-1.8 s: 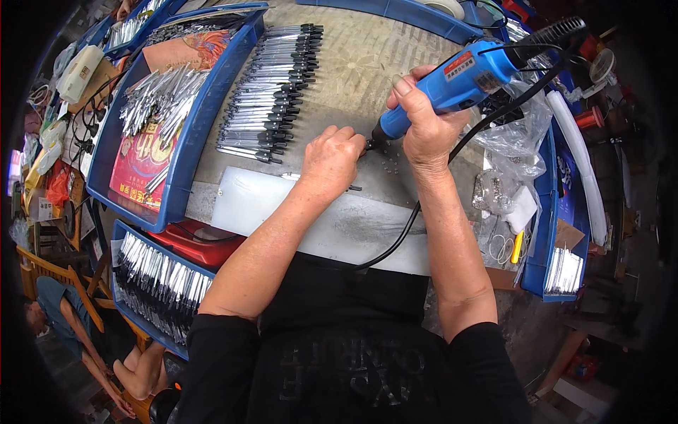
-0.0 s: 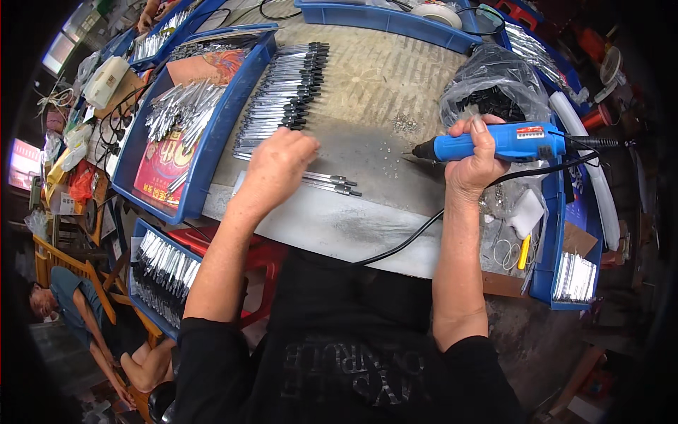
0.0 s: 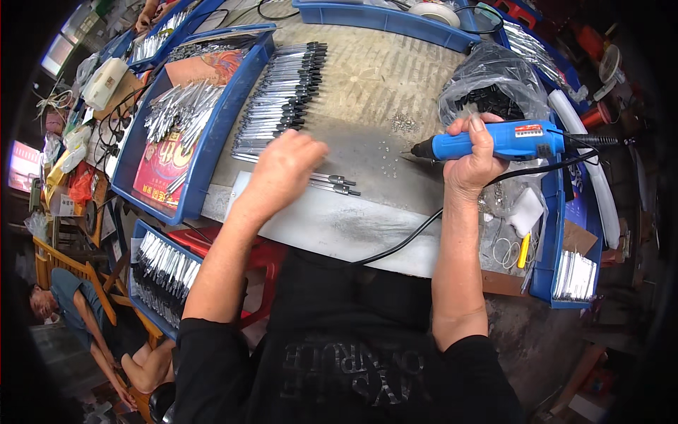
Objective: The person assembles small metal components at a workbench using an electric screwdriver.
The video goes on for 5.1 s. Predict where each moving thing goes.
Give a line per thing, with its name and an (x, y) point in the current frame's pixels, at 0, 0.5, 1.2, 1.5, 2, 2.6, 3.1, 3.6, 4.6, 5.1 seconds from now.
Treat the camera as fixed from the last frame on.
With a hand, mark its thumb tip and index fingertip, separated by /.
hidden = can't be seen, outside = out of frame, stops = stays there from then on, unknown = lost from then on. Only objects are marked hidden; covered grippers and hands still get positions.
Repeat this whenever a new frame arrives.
left hand: (312, 158)/(316, 146) (383, 196)/(384, 155) (373, 180)/(363, 138) unknown

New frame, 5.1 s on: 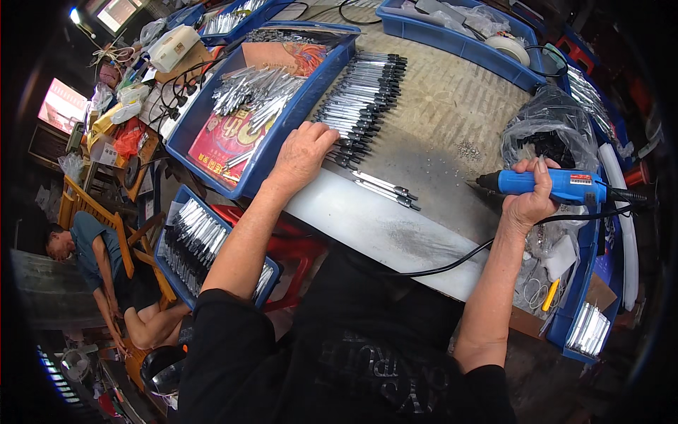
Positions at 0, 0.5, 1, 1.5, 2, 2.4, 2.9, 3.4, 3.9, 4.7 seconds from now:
blue electric screwdriver: (553, 185) (551, 185) (550, 184) (551, 185) (551, 184) (551, 183) (549, 182) (549, 182) (550, 181) (495, 118)
silver drawing compass with black head: hidden hidden (363, 145) (415, 174) (416, 170) (420, 162) (420, 162) (420, 164) (417, 162) (425, 168)
left hand: (329, 146)/(334, 135) (326, 142)/(337, 135) (352, 148)/(361, 140) (403, 172)/(410, 169) (410, 173)/(411, 165) (418, 164)/(415, 157) (419, 165)/(414, 160) (418, 167)/(415, 161) (414, 164)/(413, 158) (422, 169)/(420, 165)

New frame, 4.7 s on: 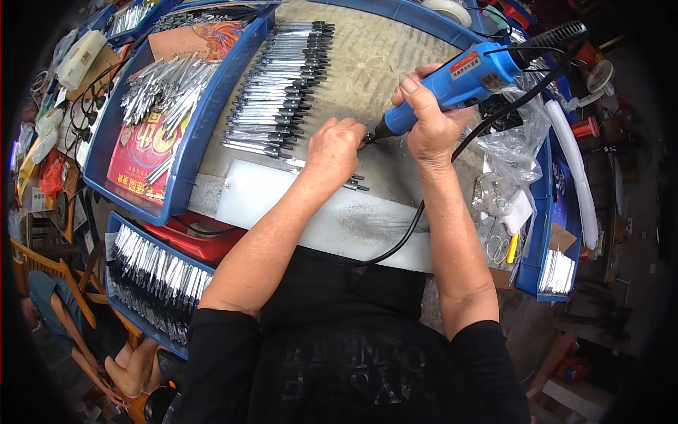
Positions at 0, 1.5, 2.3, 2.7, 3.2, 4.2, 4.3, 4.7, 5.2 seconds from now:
blue electric screwdriver: (450, 87) (441, 75) (450, 91) (444, 88) (434, 78) (489, 131) (492, 136) (490, 144) (491, 146)
silver drawing compass with black head: (364, 141) (366, 140) (369, 149) (369, 147) (369, 149) (354, 150) (348, 164) (346, 173) (321, 167)
left hand: (360, 143)/(358, 139) (360, 140)/(359, 135) (355, 149)/(357, 149) (350, 151)/(358, 149) (352, 150)/(359, 150) (349, 153)/(349, 143) (342, 166)/(344, 157) (335, 186)/(338, 175) (261, 143)/(261, 132)
right hand: (406, 78)/(421, 69) (387, 77)/(402, 63) (405, 87)/(419, 76) (399, 84)/(412, 74) (390, 82)/(404, 70) (449, 110)/(468, 96) (461, 113)/(475, 103) (467, 123)/(476, 114) (468, 126)/(476, 116)

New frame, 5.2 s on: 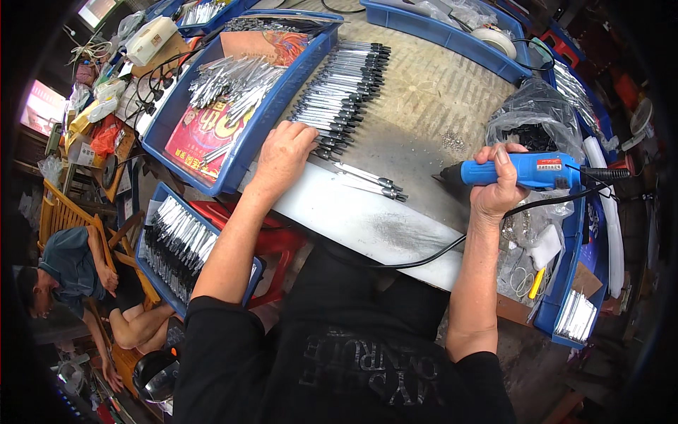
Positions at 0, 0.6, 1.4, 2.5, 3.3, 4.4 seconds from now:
blue electric screwdriver: (521, 172) (523, 172) (526, 172) (525, 171) (489, 106) (456, 76)
silver drawing compass with black head: hidden (328, 139) (402, 167) (393, 143) (398, 146) (400, 148)
left hand: (315, 145)/(316, 135) (323, 145)/(326, 134) (396, 169)/(396, 160) (390, 148)/(384, 142) (392, 150)/(389, 146) (394, 150)/(392, 148)
right hand: (500, 150)/(509, 142) (504, 149)/(511, 142) (509, 148)/(515, 144) (508, 149)/(514, 142) (451, 94)/(465, 88) (415, 81)/(429, 73)

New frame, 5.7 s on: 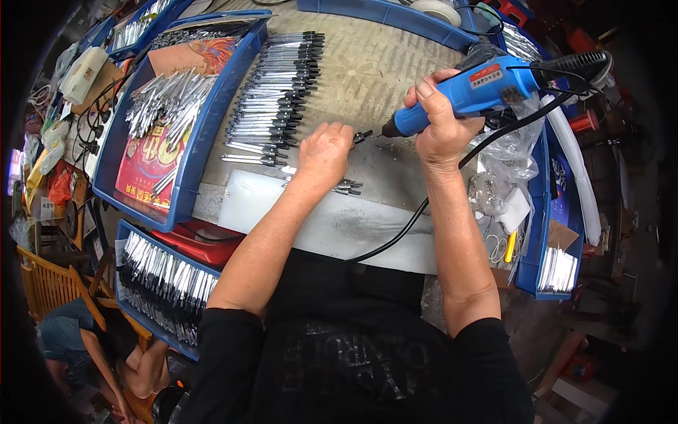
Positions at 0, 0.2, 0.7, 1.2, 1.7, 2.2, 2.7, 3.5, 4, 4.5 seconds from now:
blue electric screwdriver: (466, 93) (462, 94) (461, 96) (461, 99) (454, 99) (460, 103) (463, 107) (461, 109) (464, 111) (466, 114)
right hand: (423, 83)/(437, 73) (421, 84)/(431, 74) (423, 85)/(432, 77) (424, 90)/(434, 81) (416, 90)/(427, 82) (419, 94)/(430, 85) (425, 98)/(436, 89) (422, 99)/(433, 89) (426, 102)/(438, 92) (429, 104)/(439, 94)

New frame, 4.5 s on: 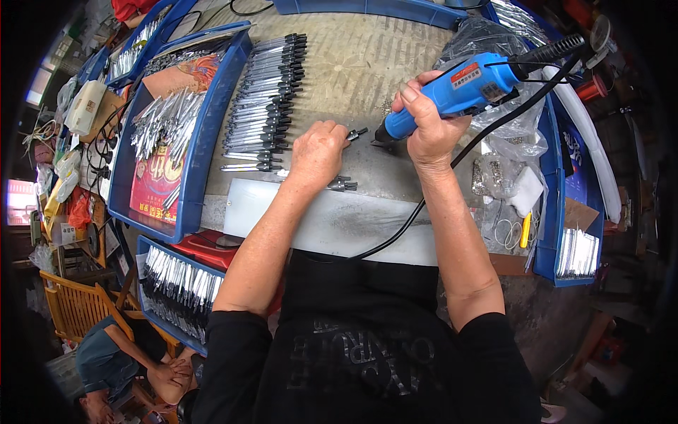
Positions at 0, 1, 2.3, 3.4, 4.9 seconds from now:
blue electric screwdriver: (451, 92) (415, 68) (430, 87) (479, 124) (489, 125)
silver drawing compass with black head: (351, 136) (355, 136) (352, 134) (324, 176) hidden
left hand: (347, 141)/(341, 137) (345, 140)/(346, 142) (344, 137)/(343, 134) (314, 175)/(312, 168) (323, 149)/(328, 144)
right hand: (409, 88)/(420, 76) (372, 70)/(384, 59) (367, 87)/(393, 64) (452, 104)/(462, 94) (464, 102)/(471, 96)

